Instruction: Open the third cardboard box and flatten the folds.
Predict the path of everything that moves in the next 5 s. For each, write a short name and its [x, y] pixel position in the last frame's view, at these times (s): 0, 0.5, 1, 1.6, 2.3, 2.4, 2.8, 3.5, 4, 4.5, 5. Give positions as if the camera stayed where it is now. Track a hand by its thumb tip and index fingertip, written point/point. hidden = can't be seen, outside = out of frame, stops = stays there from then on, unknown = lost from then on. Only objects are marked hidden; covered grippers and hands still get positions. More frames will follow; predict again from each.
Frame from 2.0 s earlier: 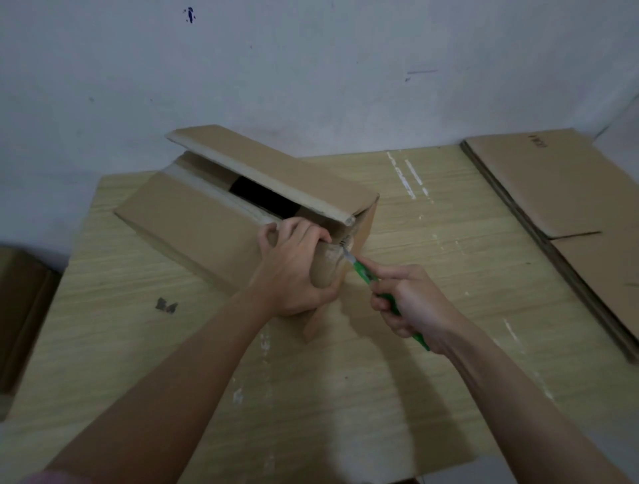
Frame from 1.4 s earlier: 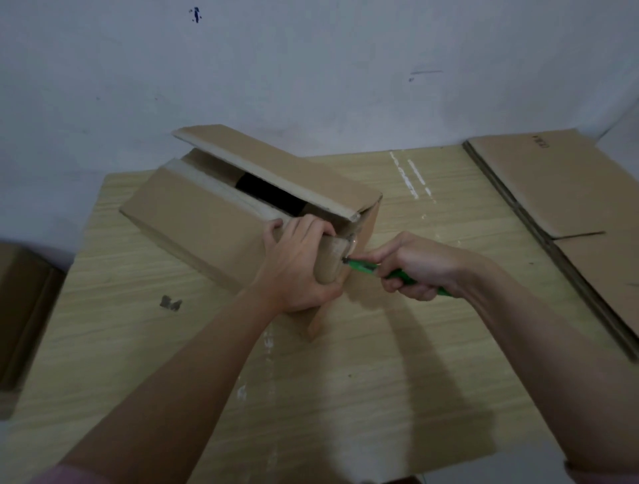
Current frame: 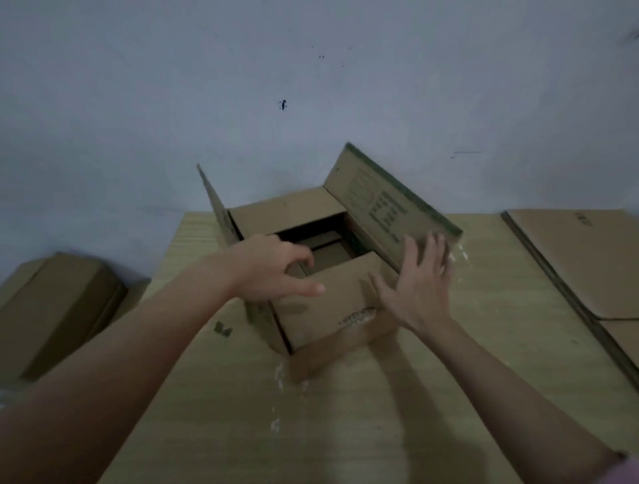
brown cardboard box with green print inside: [315, 264] [310, 279] [309, 283] [309, 268] [295, 264] [284, 267] [282, 285] [259, 265] [265, 258] [233, 275] [241, 287]
left hand: [328, 289]/[316, 262] [292, 300]/[280, 283] [349, 340]/[359, 324] [361, 369]/[354, 335] [241, 239]/[201, 202] [173, 219]/[141, 200] [222, 222]/[183, 197] [257, 216]/[251, 205] [273, 242]/[282, 205] [145, 200]/[191, 185] [196, 217]/[205, 241]
right hand: [373, 266]/[409, 236] [363, 291]/[411, 254] [409, 290]/[401, 272] [411, 200]/[402, 230] [397, 184]/[382, 177] [392, 212]/[376, 207] [337, 236]/[345, 197] [269, 307]/[260, 274] [326, 243]/[376, 221] [283, 111]/[351, 104] [247, 297]/[261, 293]

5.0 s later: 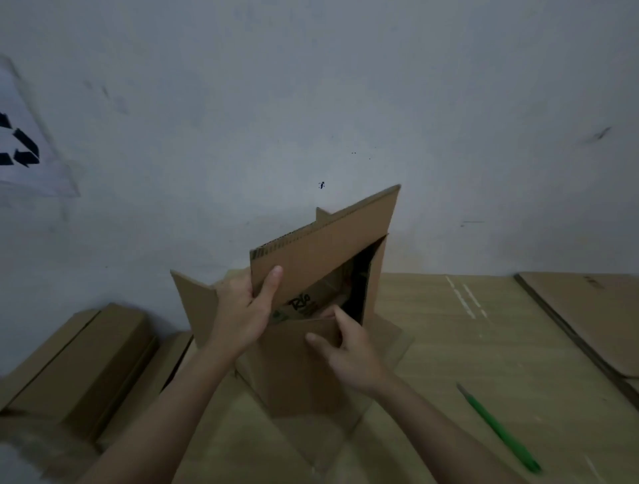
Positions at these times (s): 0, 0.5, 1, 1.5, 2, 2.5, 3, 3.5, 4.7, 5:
brown cardboard box with green print inside: [305, 319] [372, 351] [375, 325] [335, 345] [328, 332] [328, 353] [328, 364] [327, 367] [587, 354] outside
left hand: [278, 264]/[285, 281] [409, 292]/[409, 250] [374, 304]/[346, 276] [319, 329]/[309, 306] [317, 312]/[303, 291] [323, 355]/[313, 335] [310, 367]/[304, 341] [288, 368]/[253, 342] [467, 312]/[447, 289] [607, 333]/[576, 309]
right hand: [305, 331]/[317, 328] [434, 281]/[420, 293] [436, 275]/[427, 268] [369, 320]/[394, 296] [337, 310]/[350, 292] [338, 355]/[350, 336] [349, 366]/[362, 341] [368, 369]/[404, 355] outside outside

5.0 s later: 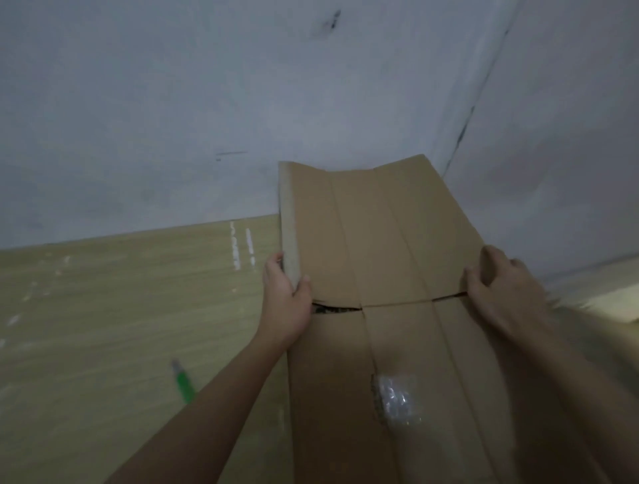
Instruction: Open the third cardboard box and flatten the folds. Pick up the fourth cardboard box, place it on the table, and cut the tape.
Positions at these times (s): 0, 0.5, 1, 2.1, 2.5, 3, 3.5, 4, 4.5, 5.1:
brown cardboard box with green print inside: [397, 304] [422, 303] [427, 286] [385, 273] stops
left hand: [303, 276]/[283, 252] [358, 292]/[326, 284] [364, 277]/[337, 264] outside outside outside outside outside outside outside
right hand: [470, 267]/[487, 251] [452, 293]/[460, 292] [436, 270]/[438, 251] [27, 291]/[56, 266] outside outside outside outside outside outside

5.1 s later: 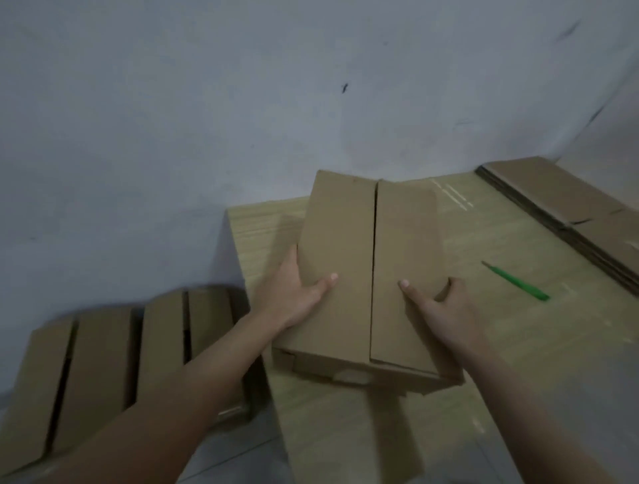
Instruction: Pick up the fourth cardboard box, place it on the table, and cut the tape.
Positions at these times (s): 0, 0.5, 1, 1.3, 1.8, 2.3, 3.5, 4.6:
green utility knife: [516, 281] [516, 281] [516, 281] [516, 281] [512, 279] [508, 276] [379, 211] [378, 218]
plain brown taped cardboard box: [369, 279] [390, 257] [392, 234] [421, 176] [421, 213] [411, 219] [425, 251] [424, 251]
left hand: [338, 271]/[305, 236] [363, 256]/[322, 248] [365, 239]/[335, 242] [391, 224]/[375, 212] [433, 226]/[423, 212] [440, 253]/[426, 215] [372, 217]/[343, 205] [366, 217]/[341, 205]
right hand: [403, 279]/[433, 277] [439, 257]/[422, 271] [445, 223]/[426, 239] [461, 193]/[476, 141] [460, 261]/[453, 223] [508, 276]/[503, 272] [383, 210]/[364, 214] [378, 217]/[359, 207]

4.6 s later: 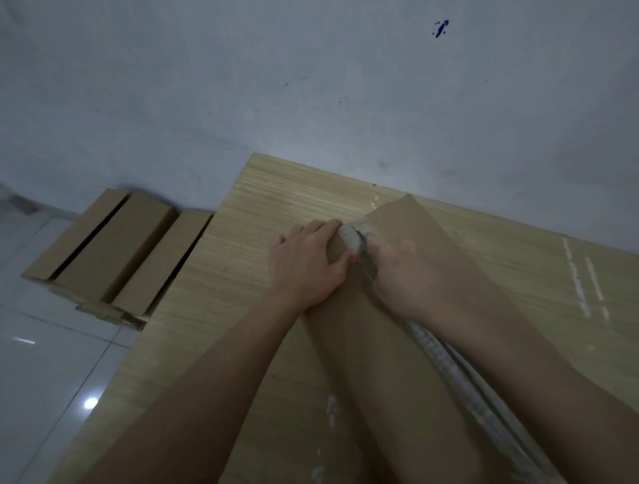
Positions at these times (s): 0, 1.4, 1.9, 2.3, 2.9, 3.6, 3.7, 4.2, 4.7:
green utility knife: [367, 254] [478, 404] [518, 400] hidden hidden outside outside outside outside
plain brown taped cardboard box: [419, 339] [432, 366] [432, 314] [435, 308] [447, 310] [455, 311] [453, 309] [443, 304] [435, 312]
left hand: [356, 243]/[340, 210] [440, 397]/[422, 339] [440, 320]/[426, 284] [443, 312]/[429, 271] [506, 424]/[494, 363] [512, 428]/[495, 343] [507, 422]/[491, 346] [513, 410]/[487, 346] [531, 416]/[492, 344]
right hand: [369, 253]/[359, 224] [462, 387]/[442, 329] [512, 377]/[479, 328] [565, 433]/[521, 368] [554, 424]/[538, 358] [549, 436]/[545, 390] [545, 435]/[549, 388] [540, 422]/[541, 378] [547, 406]/[546, 393]

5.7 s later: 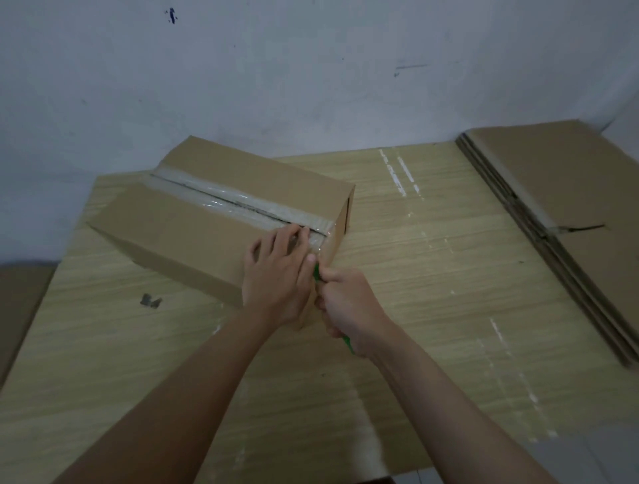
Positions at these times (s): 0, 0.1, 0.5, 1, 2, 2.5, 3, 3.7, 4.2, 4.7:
green utility knife: [330, 304] [332, 302] [357, 251] [287, 256] [285, 232] [376, 205] [373, 238] [339, 287] stops
plain brown taped cardboard box: [232, 220] [232, 220] [227, 230] [231, 237] [213, 251] [290, 285] [261, 206] [254, 218] stops
left hand: [308, 253]/[303, 229] [303, 249]/[306, 224] [294, 283]/[295, 246] [245, 289]/[228, 260] [175, 211]/[125, 218] [280, 260]/[293, 191] [329, 265]/[328, 228] [321, 264]/[320, 228] [325, 252]/[321, 228] [307, 237]/[320, 227]
right hand: [321, 289]/[299, 287] [326, 289]/[305, 290] [342, 253]/[347, 209] [273, 293]/[261, 240] [262, 274]/[279, 235] [337, 233]/[362, 208] [355, 213]/[369, 193] [337, 273]/[337, 241] [336, 268]/[336, 239] [334, 275]/[335, 239]

